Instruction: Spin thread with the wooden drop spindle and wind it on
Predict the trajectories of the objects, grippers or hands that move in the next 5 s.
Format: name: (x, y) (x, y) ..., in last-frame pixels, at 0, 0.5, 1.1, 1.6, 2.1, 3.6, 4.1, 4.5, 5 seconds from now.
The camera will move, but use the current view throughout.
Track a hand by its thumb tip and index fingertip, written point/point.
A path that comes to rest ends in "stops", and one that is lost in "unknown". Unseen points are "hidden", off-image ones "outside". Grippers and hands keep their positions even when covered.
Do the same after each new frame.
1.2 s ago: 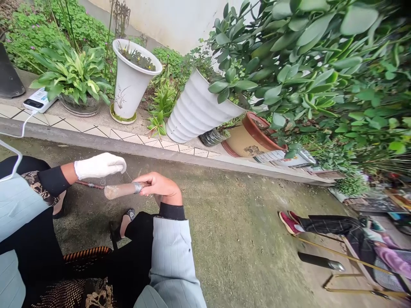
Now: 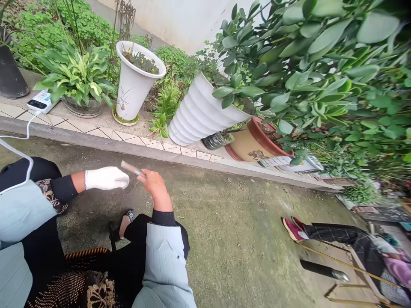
thick wooden stick wound with thread: (143, 175) (154, 170) (156, 173) (136, 181) (161, 173) (135, 182) (143, 175) (141, 169) (158, 171)
left hand: (126, 184)/(121, 188) (130, 177)/(127, 183) (130, 176)/(125, 181) (127, 187)/(122, 192) (129, 175)/(125, 180) (124, 172)/(122, 174) (127, 172)/(123, 176) (127, 184)/(122, 188) (130, 172)/(127, 178)
right hand: (137, 179)/(138, 177) (152, 163)/(148, 163) (147, 174)/(144, 172) (136, 185)/(138, 184) (153, 171)/(150, 168) (135, 186)/(137, 186) (139, 179)/(135, 177) (138, 174)/(139, 171) (151, 167)/(149, 168)

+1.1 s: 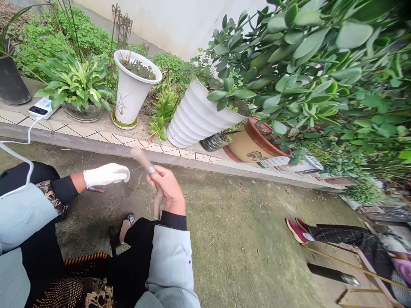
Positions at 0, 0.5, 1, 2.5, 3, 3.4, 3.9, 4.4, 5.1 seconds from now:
thick wooden stick wound with thread: (155, 175) (135, 184) (160, 175) (134, 185) (141, 177) (140, 172) (156, 173) (140, 176) (153, 170)
left hand: (129, 179)/(124, 184) (127, 190)/(121, 195) (128, 178)/(124, 183) (123, 175)/(121, 177) (126, 175)/(122, 179) (126, 187)/(122, 191) (129, 175)/(126, 181) (127, 186)/(122, 191) (128, 181)/(125, 186)
right hand: (146, 176)/(143, 174) (136, 188)/(137, 187) (152, 173)/(149, 171) (135, 189)/(136, 189) (137, 182)/(134, 179) (137, 177)/(138, 174) (150, 170)/(147, 170) (138, 179)/(140, 179) (148, 165)/(147, 168)

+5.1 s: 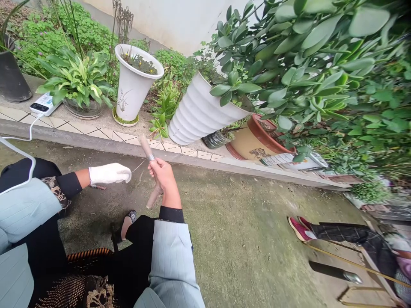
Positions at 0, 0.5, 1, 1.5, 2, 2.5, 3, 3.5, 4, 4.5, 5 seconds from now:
thick wooden stick wound with thread: (155, 167) (132, 183) (144, 170) (130, 190) (126, 192) (141, 173) (158, 165) (113, 207) (141, 180) (139, 186) (127, 182)
thin reddish spindle with thread: (96, 187) (96, 187) (96, 187) (96, 187) (96, 187) (96, 187) (96, 187) (71, 218) (83, 216) (77, 216) (75, 222)
left hand: (130, 177)/(127, 182) (125, 180)/(119, 182) unknown
right hand: (149, 162)/(148, 164) (134, 188)/(136, 187) (138, 171)/(136, 172) (132, 192)/(134, 194) (127, 196)/(125, 195) (139, 178)/(139, 177) (153, 158)/(151, 162) (114, 212)/(114, 209) (134, 175)/(135, 179) (130, 188)/(127, 186) (127, 187)/(130, 185)

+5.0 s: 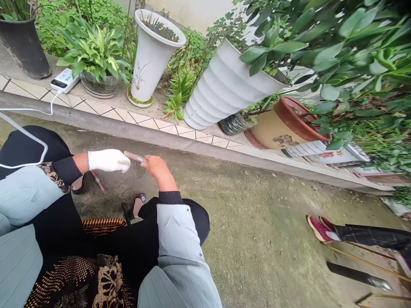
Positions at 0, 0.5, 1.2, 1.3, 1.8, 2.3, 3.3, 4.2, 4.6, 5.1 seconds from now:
thick wooden stick wound with thread: (141, 160) (139, 168) (148, 158) (136, 174) (158, 149) (135, 167) (157, 155) (164, 145) (147, 151) (158, 148)
thin reddish spindle with thread: (98, 181) (106, 172) (102, 179) (101, 179) (103, 178) (101, 175) stops
left hand: (128, 168)/(122, 172) (129, 160)/(128, 163) (132, 167)/(128, 171) (130, 165)/(126, 168) (132, 167)/(128, 172) (130, 156)/(128, 160) (131, 159)/(129, 164) (126, 158)/(123, 163) (126, 166)/(122, 171) (128, 162)/(126, 169)
right hand: (141, 165)/(143, 164) (139, 175)/(138, 174) (144, 162)/(147, 163) (136, 176)/(139, 176) (154, 149)/(155, 152) (137, 173)/(137, 173) (148, 156)/(149, 158) (156, 144)/(154, 146) (144, 155)/(146, 155) (150, 148)/(150, 151)

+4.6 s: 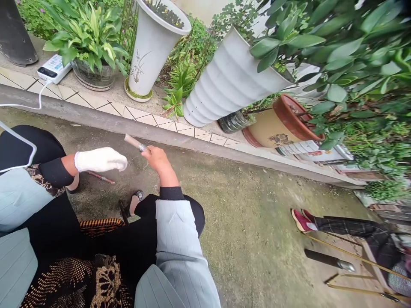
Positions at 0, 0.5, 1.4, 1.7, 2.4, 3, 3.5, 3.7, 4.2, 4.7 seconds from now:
thick wooden stick wound with thread: (145, 150) (158, 148) (150, 151) (139, 151) (154, 147) (124, 173) (147, 146) (133, 163) (150, 145) (125, 178)
thin reddish spindle with thread: (101, 177) (99, 176) (102, 176) (95, 174) (101, 172) (105, 171) (104, 174) (106, 175) (106, 177) (99, 187)
left hand: (124, 167)/(119, 172) (126, 162)/(123, 168) (128, 167)/(124, 172) (126, 172)/(121, 176) (128, 165)/(121, 168) (121, 153)/(117, 151) (125, 161)/(119, 161) (122, 162)/(117, 162) (127, 164)/(122, 164) (122, 160)/(119, 160)
right hand: (142, 154)/(144, 154) (150, 147)/(149, 150) (144, 152)/(145, 154) (138, 158)/(140, 156) (148, 143)/(148, 145) (129, 175)/(128, 174) (141, 146)/(141, 147) (135, 168)/(136, 167) (145, 141)/(144, 144) (130, 181)/(130, 181)

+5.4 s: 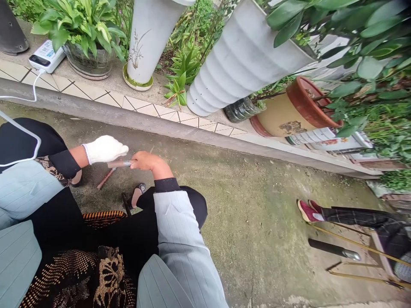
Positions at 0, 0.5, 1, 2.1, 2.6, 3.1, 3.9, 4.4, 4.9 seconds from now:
thick wooden stick wound with thread: (130, 163) (148, 144) (128, 172) (130, 155) (142, 151) (139, 147) (140, 146) (138, 149) (150, 140)
thin reddish spindle with thread: (107, 177) (110, 175) (120, 172) (116, 171) (123, 163) (125, 163) (120, 162) (118, 157) (116, 153)
right hand: (133, 167)/(136, 167) (142, 145)/(141, 148) (132, 174)/(133, 174) (131, 162)/(130, 160) (142, 157)/(145, 156) (137, 153)/(136, 153) (137, 153)/(136, 152) (139, 154)/(141, 153) (144, 143)/(141, 139)

